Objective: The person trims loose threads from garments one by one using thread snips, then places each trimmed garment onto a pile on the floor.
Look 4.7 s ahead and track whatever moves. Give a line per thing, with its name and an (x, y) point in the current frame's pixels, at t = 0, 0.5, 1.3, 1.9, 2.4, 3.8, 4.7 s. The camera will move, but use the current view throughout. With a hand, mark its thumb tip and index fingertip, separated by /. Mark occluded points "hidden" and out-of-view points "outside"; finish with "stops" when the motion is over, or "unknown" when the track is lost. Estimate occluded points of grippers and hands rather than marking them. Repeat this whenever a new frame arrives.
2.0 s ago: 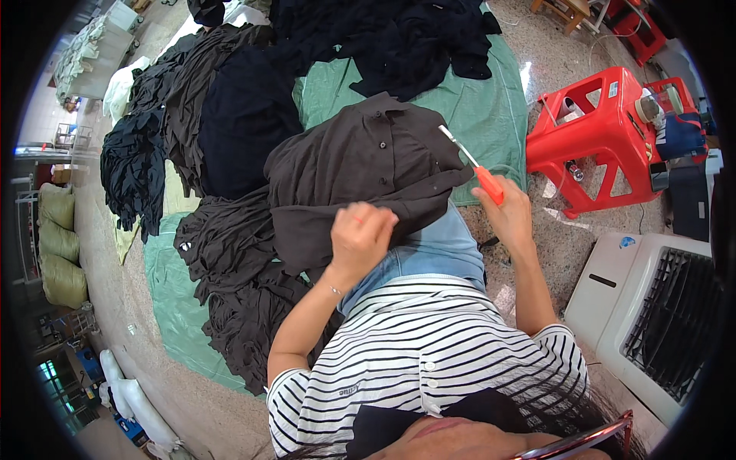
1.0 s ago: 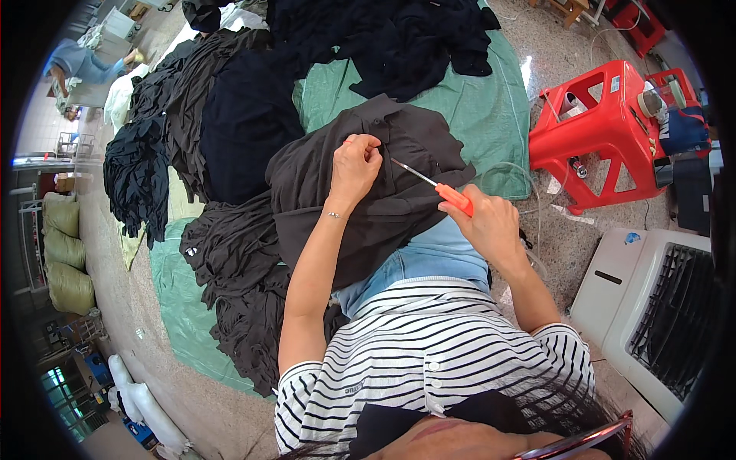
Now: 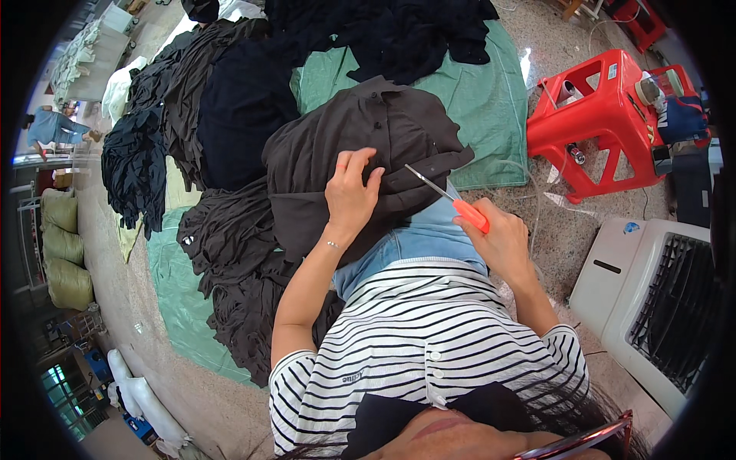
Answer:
orange-handled thread trimmer: (457, 204) (463, 210) (452, 216) (484, 218) (495, 194) (505, 149) (445, 87)
dark gray button shirt: (354, 163) (356, 160) (359, 159) (361, 157) (358, 159) (119, 228) (226, 212)
left hand: (378, 167)/(373, 160) (393, 186)/(386, 174) (385, 187)/(382, 176) (424, 160)/(421, 162) (424, 162)/(421, 167) (90, 222)/(78, 219) (338, 123)/(323, 97)
right hand: (456, 221)/(478, 217) (464, 226)/(483, 223) (455, 233)/(478, 230) (481, 234)/(502, 237) (486, 212)/(502, 214) (491, 149)/(500, 138) (438, 100)/(443, 99)

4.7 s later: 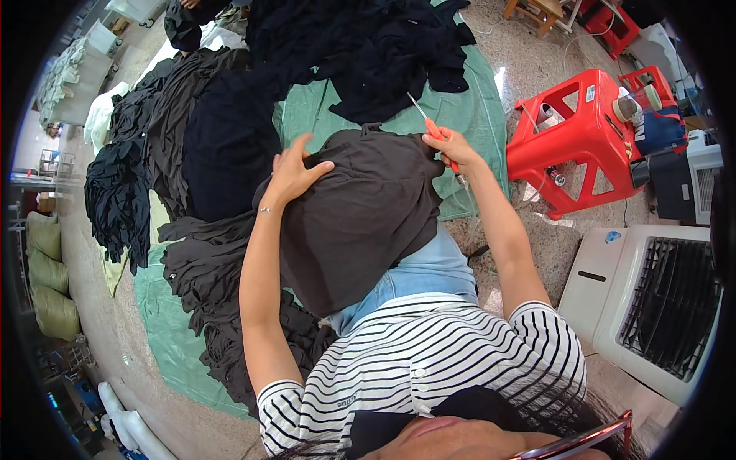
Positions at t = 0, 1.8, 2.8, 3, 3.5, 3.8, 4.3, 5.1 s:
orange-handled thread trimmer: (429, 123) (468, 164) (457, 245) (456, 246) (489, 243) (479, 253) (466, 251) (470, 221)
dark gray button shirt: (359, 213) (349, 215) (345, 213) (344, 213) (344, 209) (342, 207) (343, 208) (360, 218)
left hand: (326, 166)/(310, 139) (343, 338)/(335, 332) (389, 206)/(392, 193) (388, 205)/(386, 191) (412, 209)/(413, 204) (413, 207)/(417, 203) (408, 204)/(409, 201) (360, 158)/(354, 163)
right hand: (423, 137)/(427, 135) (465, 188)/(471, 157) (456, 264)/(473, 252) (456, 264)/(473, 256) (485, 258)/(501, 257) (476, 268)/(493, 268) (466, 266)/(484, 266) (464, 238)/(480, 234)

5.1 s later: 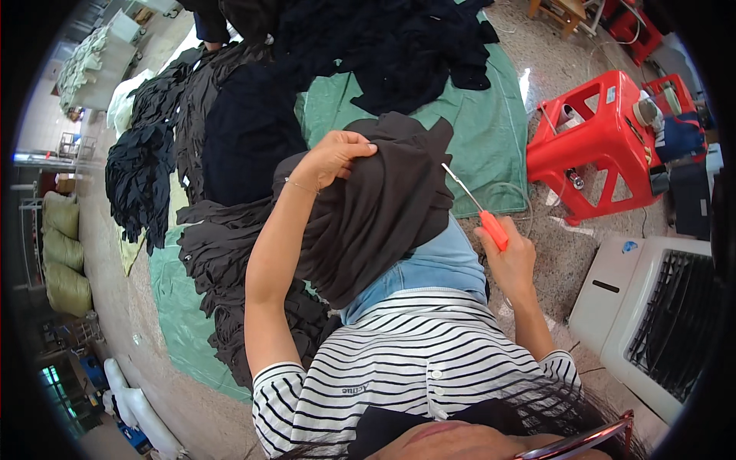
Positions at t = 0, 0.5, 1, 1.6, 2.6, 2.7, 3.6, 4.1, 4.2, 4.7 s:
orange-handled thread trimmer: (483, 214) (443, 221) (482, 212) (481, 219) (521, 191) (527, 189) (481, 166) (474, 173) (481, 188) (488, 188)
dark gray button shirt: (374, 207) (366, 205) (364, 206) (361, 201) (380, 180) (278, 186) (236, 236) (233, 244) stops
left hand: (375, 146)/(369, 151) (378, 148)/(374, 154) (425, 175)/(409, 163) (425, 172)/(425, 165) (376, 144)/(374, 134) (213, 174)/(237, 132) (181, 222)/(162, 221) outside outside/(669, 380) (487, 457)/(498, 445)
right hand: (476, 231)/(493, 228) (442, 241)/(467, 234) (478, 229)/(498, 228) (479, 235)/(498, 235) (515, 203)/(523, 203) (520, 200)/(528, 199) (475, 177)/(486, 173) (474, 191)/(484, 188) (478, 197)/(489, 194) (483, 200)/(493, 199)

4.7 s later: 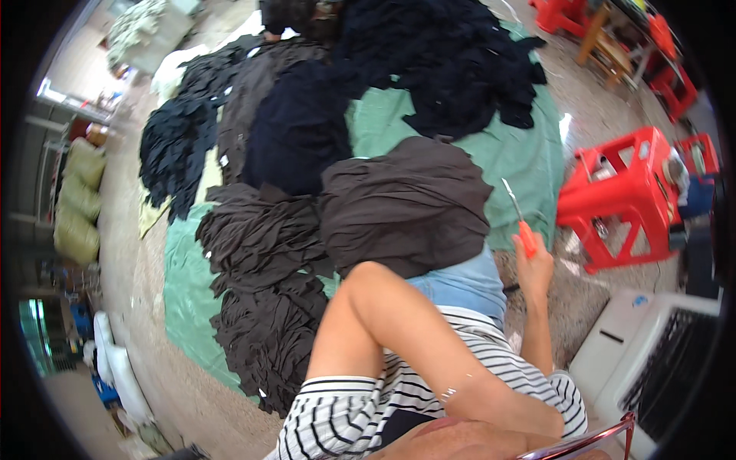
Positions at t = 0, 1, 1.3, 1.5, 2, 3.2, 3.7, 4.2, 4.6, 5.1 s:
orange-handled thread trimmer: (523, 225) (493, 140) (675, 139) hidden (624, 89) (485, 210) (495, 210) (510, 209) (502, 203) (498, 197)
dark gray button shirt: (405, 207) (414, 207) (479, 193) (512, 236) (383, 155) (410, 230) (408, 219) (405, 209) (405, 210) (401, 215)
left hand: outside/(505, 459) (406, 263)/(407, 240) (410, 247)/(397, 164) (402, 301)/(409, 251) (200, 232)/(185, 223) (432, 164)/(431, 167) (440, 160)/(435, 145) (473, 217)/(473, 184) (472, 218)/(471, 185) (468, 214)/(467, 184)
right hand: (517, 236)/(526, 236) (483, 161)/(488, 151) (649, 128)/(673, 111) unknown

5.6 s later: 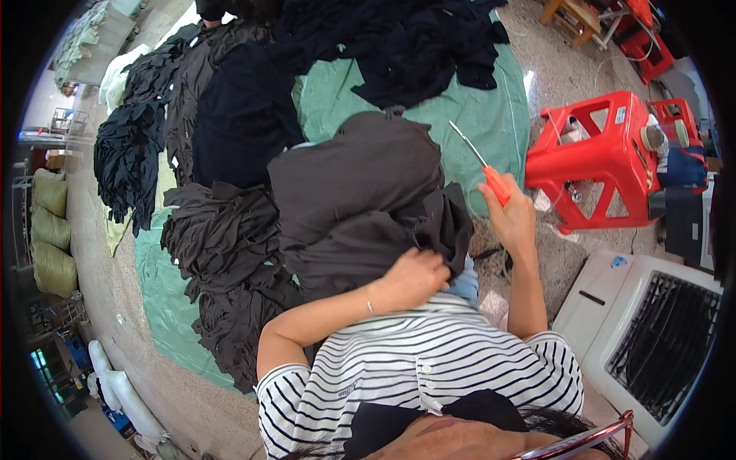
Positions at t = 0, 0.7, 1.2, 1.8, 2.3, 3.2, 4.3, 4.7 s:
orange-handled thread trimmer: (488, 170) (500, 176) (469, 178) (467, 186) (473, 182) (453, 184) (473, 172) (452, 159)
dark gray button shirt: (362, 230) (399, 216) (366, 202) (369, 207) (382, 196) (372, 210) (375, 200) (376, 197)
left hand: (444, 286)/(441, 279) (423, 131)/(423, 123) (410, 206)/(401, 178) (435, 203)/(425, 199) (396, 105)/(389, 103) (384, 156)/(385, 149) (399, 129)/(392, 120) (390, 135)/(387, 129)
right hand: (482, 185)/(495, 188) (488, 190)/(500, 171) (461, 196)/(471, 173) (460, 204)/(472, 181) (466, 200)/(478, 177) (453, 202)/(476, 199) (471, 189)/(489, 188) (452, 176)/(477, 174)

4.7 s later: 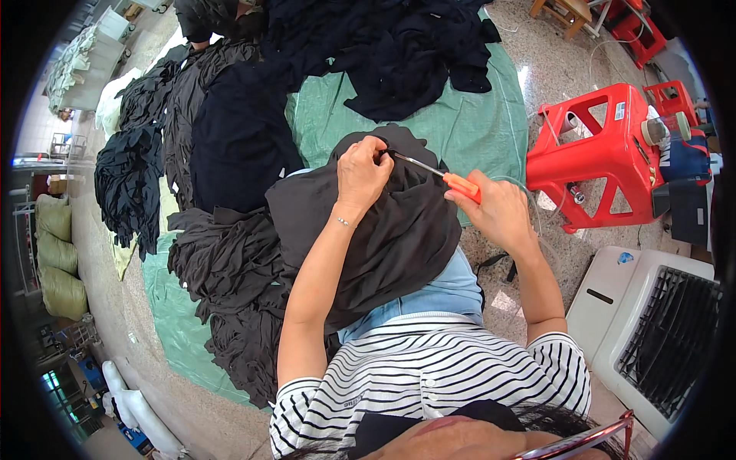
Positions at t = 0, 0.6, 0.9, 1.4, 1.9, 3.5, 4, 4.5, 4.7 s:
orange-handled thread trimmer: (447, 177) (443, 175) (474, 183) (477, 208) (512, 187) (481, 171) (451, 144) (450, 209) (486, 179)
dark gray button shirt: (370, 228) (368, 236) (358, 227) (359, 230) (360, 223) (215, 271) stops
dark gray button shirt: hidden hidden hidden hidden hidden (355, 207) (357, 226) (358, 236) (357, 242)
left hand: (384, 155)/(380, 149) (385, 156)/(382, 150) (415, 195)/(416, 190) (411, 187)/(404, 177) (450, 231)/(464, 184) (344, 261)/(332, 250) (328, 318)/(320, 302) (293, 214)/(294, 210) (261, 235)/(260, 233)
right hand: (449, 195)/(474, 191) (446, 193)/(469, 188) (468, 201)/(488, 200) (474, 226)/(490, 220) (502, 200)/(512, 197) (471, 184)/(483, 175) (439, 158)/(447, 154) (437, 242)/(453, 205) (469, 215)/(479, 180)

